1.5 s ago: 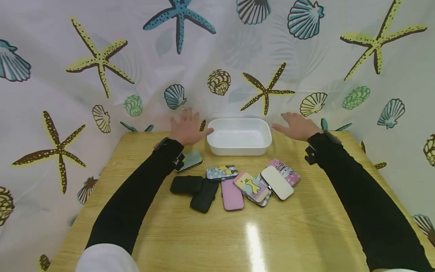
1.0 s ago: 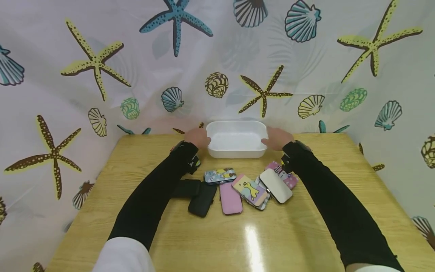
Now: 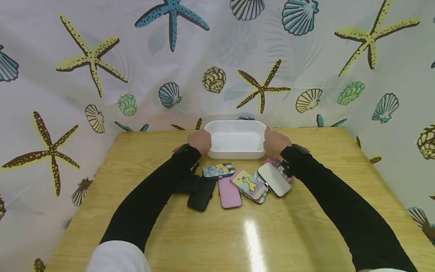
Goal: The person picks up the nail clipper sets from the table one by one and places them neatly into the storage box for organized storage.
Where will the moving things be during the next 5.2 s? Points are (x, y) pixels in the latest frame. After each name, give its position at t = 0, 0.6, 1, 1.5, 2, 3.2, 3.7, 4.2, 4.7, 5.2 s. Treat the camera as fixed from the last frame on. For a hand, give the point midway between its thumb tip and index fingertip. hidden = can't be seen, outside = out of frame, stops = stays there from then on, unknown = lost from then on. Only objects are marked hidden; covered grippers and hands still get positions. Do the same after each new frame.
pink cartoon-print nail clipper case: (279, 169) (279, 169) (279, 169) (279, 169) (279, 169) (285, 174) (283, 174) (284, 151) (256, 140) (252, 151)
right hand: (267, 135) (269, 139) (269, 141) (268, 141) (272, 143) (277, 171) (277, 169) (277, 151) (251, 139) (245, 149)

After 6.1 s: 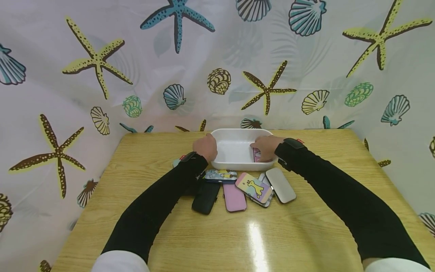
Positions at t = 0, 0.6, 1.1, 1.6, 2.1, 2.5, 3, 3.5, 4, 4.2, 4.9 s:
cream white nail clipper case: (281, 185) (281, 185) (281, 185) (281, 185) (281, 185) (281, 185) (281, 185) (281, 186) (281, 178) (275, 167) (245, 146)
right hand: (253, 153) (254, 152) (252, 153) (253, 154) (260, 154) (276, 174) (275, 185) (273, 184) (272, 178) (267, 167) (240, 145)

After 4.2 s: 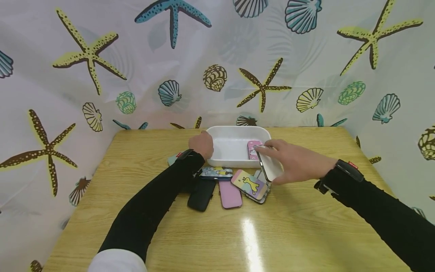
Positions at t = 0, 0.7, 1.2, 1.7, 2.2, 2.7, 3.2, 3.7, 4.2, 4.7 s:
cream white nail clipper case: (271, 164) (241, 143) (237, 148) (237, 150) stops
right hand: (263, 164) (236, 142) (231, 147) (232, 150) (234, 150) (235, 152) (236, 152) (242, 152) (245, 180) (245, 187)

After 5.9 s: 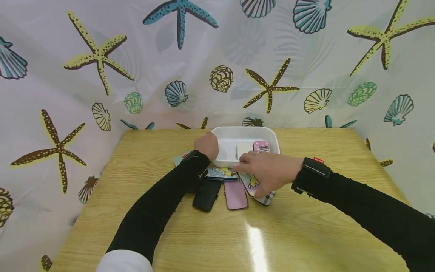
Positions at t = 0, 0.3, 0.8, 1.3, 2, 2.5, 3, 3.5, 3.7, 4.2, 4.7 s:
giraffe-print nail clipper case: (251, 182) (247, 161) (238, 144) (230, 146) (227, 152) stops
left hand: (215, 141) (214, 142) (214, 142) (215, 144) (215, 149) stops
right hand: (244, 181) (241, 161) (231, 144) (223, 144) (219, 152) (220, 152) (223, 154) (221, 153) (225, 145) (257, 130) (268, 134)

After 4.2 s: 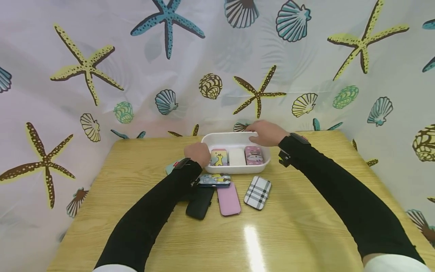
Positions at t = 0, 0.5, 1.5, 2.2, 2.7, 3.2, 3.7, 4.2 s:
mint green nail clipper case: (171, 168) (171, 168) (171, 168) (186, 166) stops
left hand: (207, 155) (206, 154) (197, 148) (192, 167) (190, 162) (186, 166) stops
right hand: (247, 135) (259, 138) (260, 138) (260, 138) (260, 139) (261, 139) (260, 138) (263, 148)

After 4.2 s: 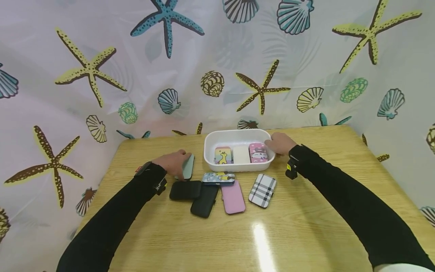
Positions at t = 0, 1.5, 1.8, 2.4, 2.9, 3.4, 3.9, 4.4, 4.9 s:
mint green nail clipper case: (187, 165) (225, 145) (240, 146) (255, 150) (262, 152) (262, 152) (261, 153) stops
left hand: (192, 165) (227, 143) (241, 146) (253, 153) (260, 154) (261, 153) (261, 150) (247, 151) (220, 165)

